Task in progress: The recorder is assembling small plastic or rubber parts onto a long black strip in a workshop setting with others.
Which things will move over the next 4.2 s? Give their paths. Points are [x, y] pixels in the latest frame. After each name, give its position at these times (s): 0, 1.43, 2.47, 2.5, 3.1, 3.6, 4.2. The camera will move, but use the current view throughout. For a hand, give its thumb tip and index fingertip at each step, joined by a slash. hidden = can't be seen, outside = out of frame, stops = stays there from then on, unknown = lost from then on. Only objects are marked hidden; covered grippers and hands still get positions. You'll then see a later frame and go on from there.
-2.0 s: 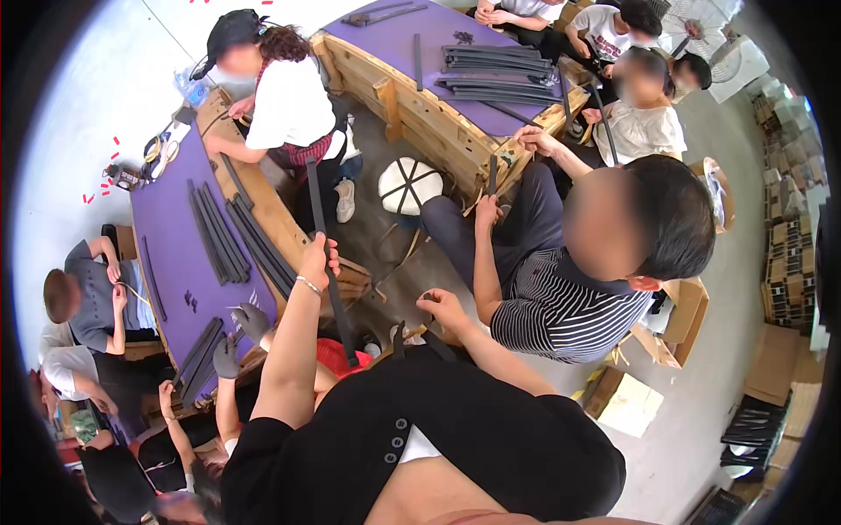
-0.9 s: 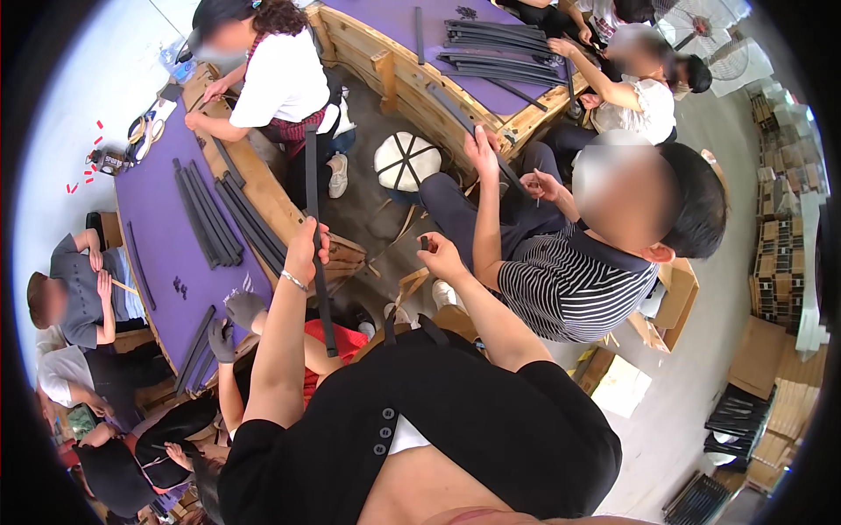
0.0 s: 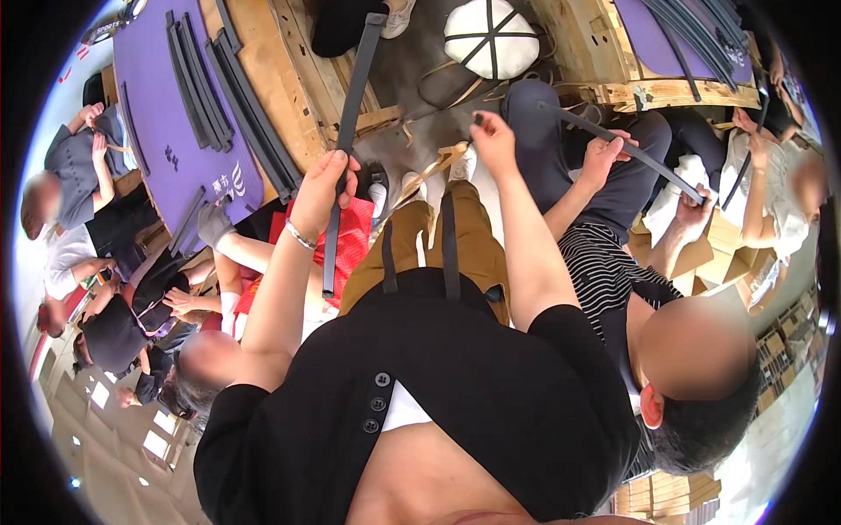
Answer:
black tape with tan peel-off backing: [478, 121] [505, 133] [546, 210] [546, 215] [520, 132] [497, 115] [495, 137]
stool with white strapped cushion: [491, 37] [491, 37] [491, 37] [491, 37] [491, 37] [491, 37] [477, 50]
right hand: [470, 127]/[473, 115] [502, 136]/[506, 132] [544, 205]/[550, 207] [545, 213]/[552, 217] [510, 137]/[517, 129] [491, 115]/[494, 110] [490, 136]/[496, 130]

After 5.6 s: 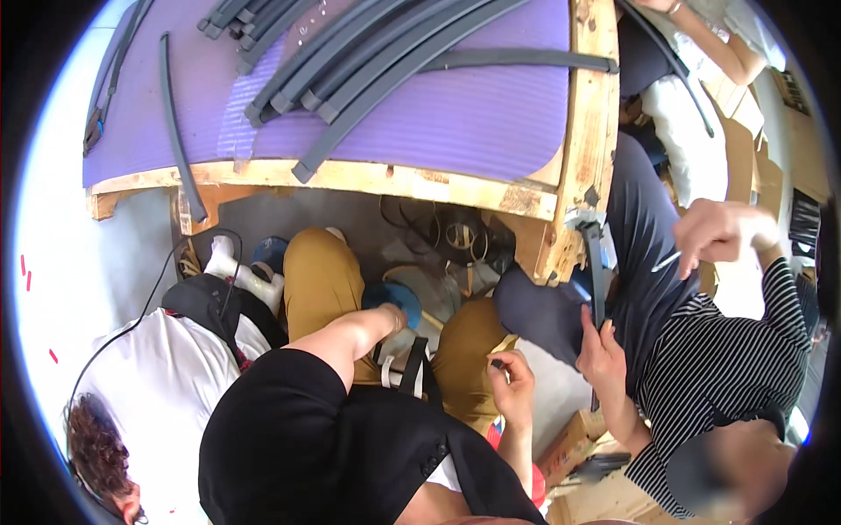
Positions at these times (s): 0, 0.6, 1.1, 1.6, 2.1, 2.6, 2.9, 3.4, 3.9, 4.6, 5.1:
black tape with tan peel-off backing: [498, 365] [475, 360] [427, 399] [509, 392] [564, 388] [597, 408] [605, 409] [53, 289] [424, 403] [325, 383] [356, 377]
stool with white strapped cushion: [405, 361] [416, 321] hidden hidden hidden hidden hidden hidden hidden hidden hidden
left hand: [381, 335]/[392, 329] [413, 315]/[425, 305] [423, 411]/[433, 393] [521, 344]/[523, 342] [628, 284]/[622, 275] [598, 288]/[574, 277] [504, 120]/[499, 139] [76, 100]/[89, 92] [150, 348]/[166, 324] [316, 395]/[306, 384] [334, 384]/[329, 384]
right hand: [492, 369]/[492, 358] [472, 363]/[469, 356] [422, 404]/[419, 406] [501, 439]/[547, 425] [541, 418]/[542, 415] [574, 423]/[575, 419] [583, 435]/[586, 433] [348, 468]/[372, 460] [453, 408]/[474, 388] [333, 388]/[335, 370] [368, 367]/[374, 354]

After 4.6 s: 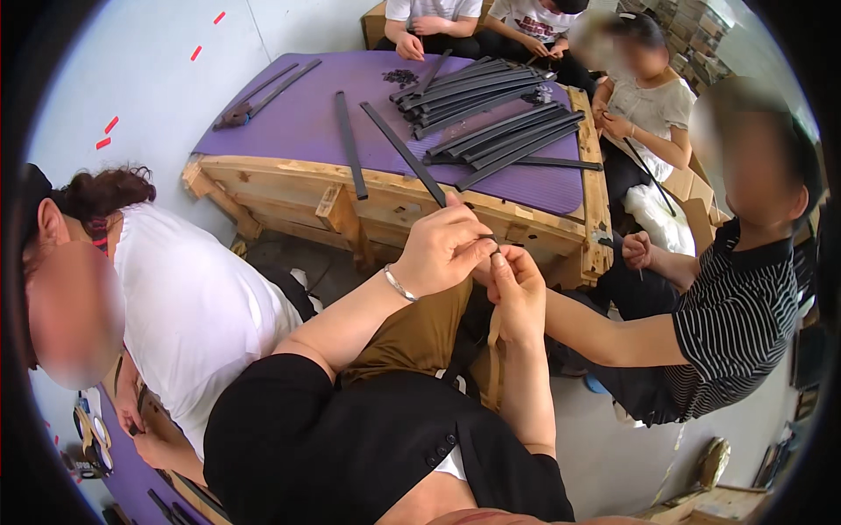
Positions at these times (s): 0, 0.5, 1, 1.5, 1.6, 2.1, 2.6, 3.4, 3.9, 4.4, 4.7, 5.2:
long black plastic strip: [350, 144] [350, 144] [350, 144] [350, 144] [350, 144] [350, 144] [350, 144] [350, 144] [352, 143] [317, 115] [336, 117] [336, 117]
long black plastic strip: [406, 155] [406, 155] [406, 155] [398, 161] [398, 160] [416, 133] [456, 148] [481, 181] [467, 179] [467, 179] [488, 175] [454, 185]
black tape with tan peel-off backing: [494, 244] [495, 280] [505, 290] [489, 290] [487, 293] [496, 303] [504, 300] [518, 296] [511, 291] [501, 288] [486, 273] [488, 270]
left hand: [490, 245]/[484, 238] [490, 262]/[491, 255] [504, 290]/[510, 269] [421, 189]/[423, 198] [412, 196]/[414, 208] [425, 241]/[420, 250] [421, 238]/[411, 238] [415, 200]/[411, 193] [369, 178]/[344, 173] [336, 147]/[331, 141] [421, 193]/[417, 181] [393, 170]/[397, 160]
right hand: [495, 256]/[493, 252] [498, 286]/[499, 283] [506, 298]/[508, 288] [494, 294]/[497, 293] [496, 297]/[497, 295] [501, 309]/[503, 307] unknown

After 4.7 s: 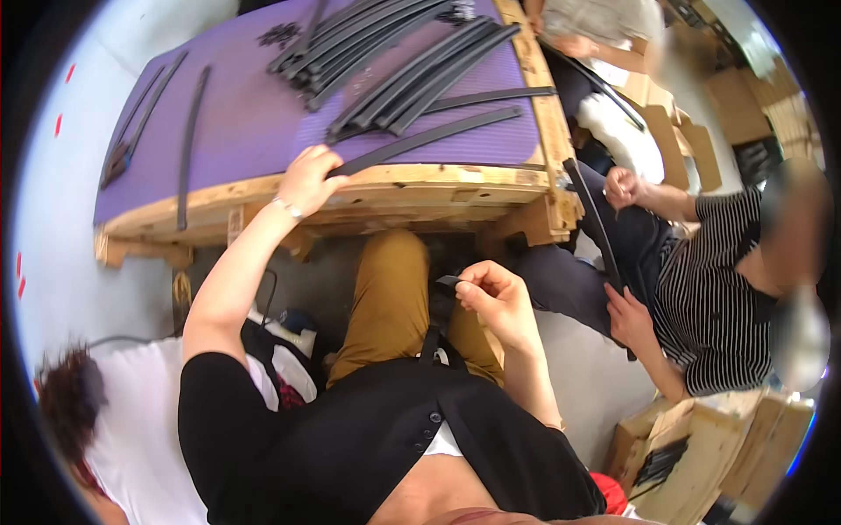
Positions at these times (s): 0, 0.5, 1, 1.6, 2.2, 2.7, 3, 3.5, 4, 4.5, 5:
long black plastic strip: [423, 136] [382, 155] stops
black tape with tan peel-off backing: [449, 281] [450, 268] [450, 246] [434, 248] [487, 285] [478, 273] [476, 275] [475, 272] [475, 270] [469, 263] [476, 257]
small black plastic clip: hidden hidden [299, 35] [306, 27] [490, 131] [489, 134] [486, 134] [488, 122] [494, 133] stops
left hand: [344, 180]/[335, 166] [302, 159]/[304, 143] [303, 42]/[303, 37] [303, 22]/[307, 20] [497, 128]/[493, 129] [492, 132]/[488, 129] [490, 132]/[486, 128] [493, 121]/[488, 121] [493, 139]/[487, 128] [492, 138]/[487, 129] [481, 151]/[478, 125]
right hand: [461, 286]/[463, 284] [459, 271]/[461, 271] [459, 248]/[463, 247] [443, 253]/[445, 256] [497, 290]/[498, 291] [487, 277]/[489, 278] [485, 279]/[484, 281] unknown

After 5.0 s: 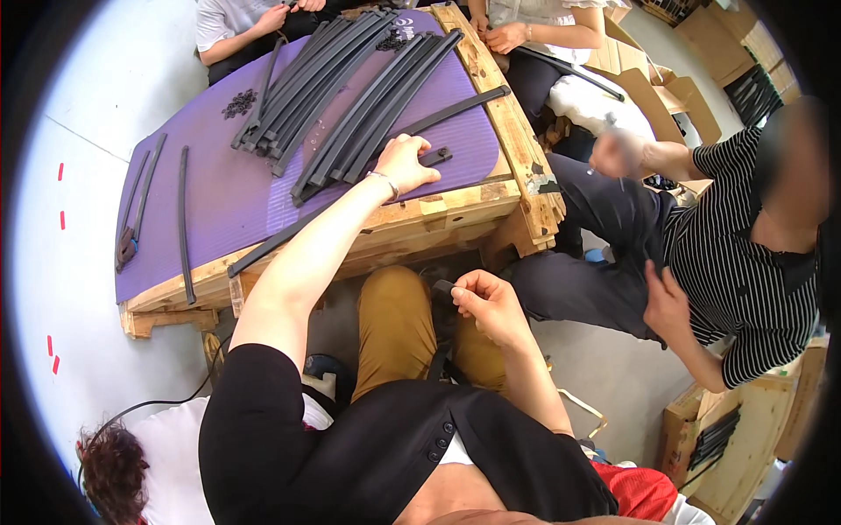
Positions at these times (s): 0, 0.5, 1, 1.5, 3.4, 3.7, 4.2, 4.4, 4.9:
long black plastic strip: [336, 206] [343, 209] [348, 206] [351, 208] [493, 361] stops
black tape with tan peel-off backing: [444, 286] [458, 275] hidden hidden [534, 354] [533, 353] [535, 360] [529, 361] [536, 353]
small black plastic clip: [443, 154] [450, 162] [452, 162] [456, 167] hidden hidden hidden hidden hidden
left hand: [435, 174]/[427, 148] [438, 176]/[432, 165] [452, 161]/[441, 177] [456, 164]/[445, 181] [523, 354]/[509, 361] [521, 355]/[511, 363] [514, 350]/[511, 360] [515, 350]/[514, 358] [518, 361]/[512, 360]
right hand: [454, 290]/[457, 292] [468, 279]/[470, 282] unknown

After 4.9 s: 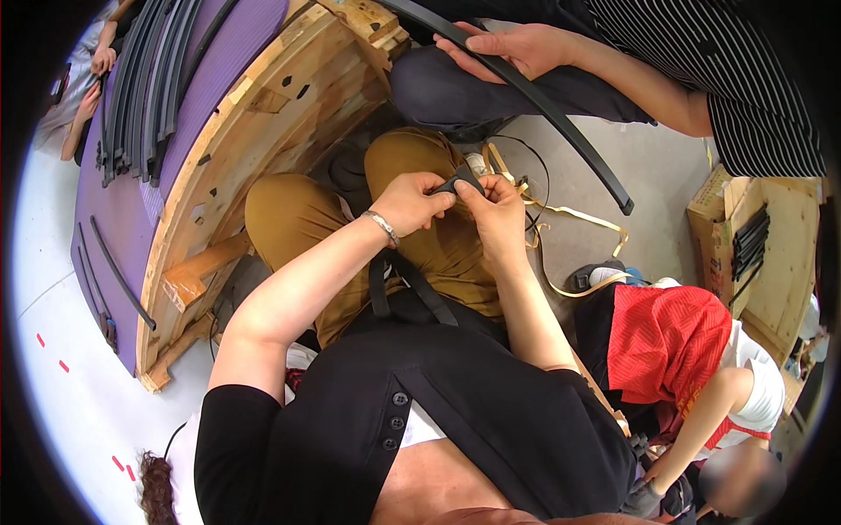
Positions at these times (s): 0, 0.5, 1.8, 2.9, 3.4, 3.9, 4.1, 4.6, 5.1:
long black plastic strip: [426, 203] [433, 192] [432, 196] [435, 195] [433, 196] [435, 206] [432, 204] [415, 200] [406, 204]
black tape with tan peel-off backing: [469, 179] [468, 174] [462, 178] [467, 183] [455, 186] [451, 186] [450, 185] [440, 184] [425, 186]
left hand: [453, 198]/[448, 200] [451, 188]/[444, 190] [450, 196]/[442, 204] [452, 196]/[442, 202] [446, 197]/[441, 198] [446, 173]/[447, 199] [444, 167]/[446, 196] [423, 159]/[427, 195] [418, 171]/[413, 197]
right hand: [463, 182]/[473, 185] [460, 176]/[469, 185] [462, 183]/[469, 186] [471, 188]/[477, 193] [460, 187]/[466, 197] [456, 184]/[461, 196] [455, 184]/[458, 193] [448, 186]/[445, 192] [432, 188]/[433, 192]

